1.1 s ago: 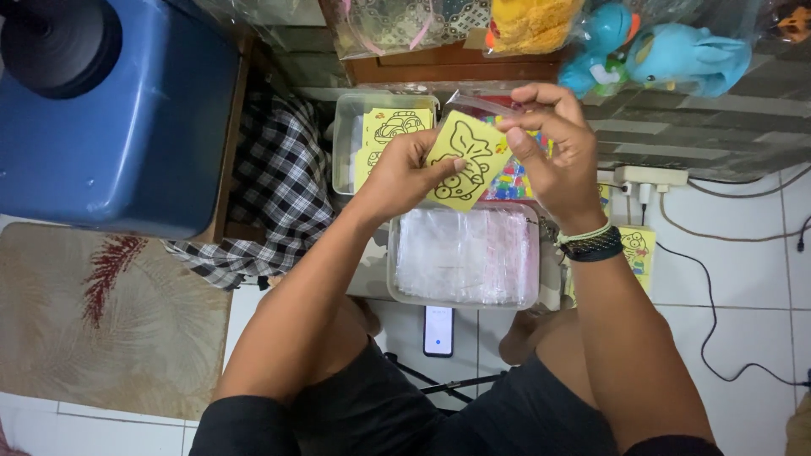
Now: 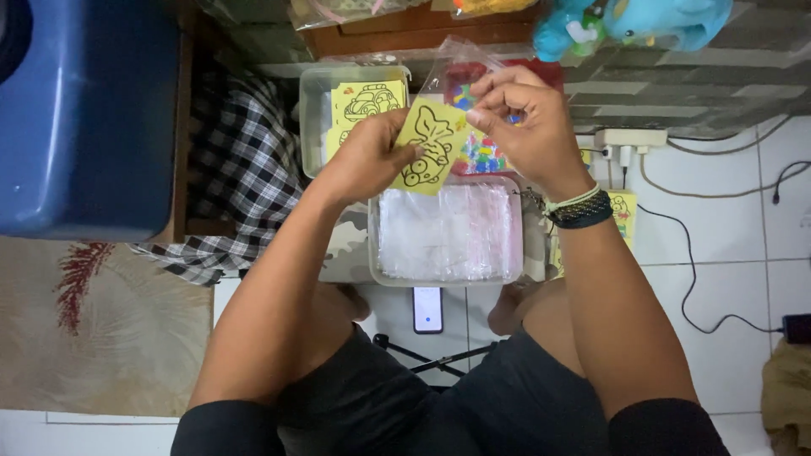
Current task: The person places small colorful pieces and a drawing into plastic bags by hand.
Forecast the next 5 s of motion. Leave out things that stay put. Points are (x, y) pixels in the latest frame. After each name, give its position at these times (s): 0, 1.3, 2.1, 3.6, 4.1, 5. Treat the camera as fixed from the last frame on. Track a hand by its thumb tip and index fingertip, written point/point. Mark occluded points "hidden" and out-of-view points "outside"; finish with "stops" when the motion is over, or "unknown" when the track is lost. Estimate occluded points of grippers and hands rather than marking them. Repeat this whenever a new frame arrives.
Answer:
yellow card with fish drawing: (428, 146) (403, 132) (423, 136) (441, 139) (399, 97) (393, 96)
small clear plastic bag: (442, 108) (424, 91) (442, 103) (453, 108) (400, 70) (396, 70)
strip of small colorful pieces: hidden hidden (545, 66) (444, 156) (411, 116) (402, 116)
left hand: (415, 154)/(423, 142) (387, 143)/(395, 124) (405, 149)/(410, 134) (427, 151)/(434, 141) (392, 111)/(394, 95) (382, 112)/(385, 94)
right hand: (473, 120)/(478, 119) (533, 125)/(528, 128) (571, 56)/(588, 52) (528, 76)/(548, 29) (453, 145)/(454, 143) (427, 148)/(434, 156)

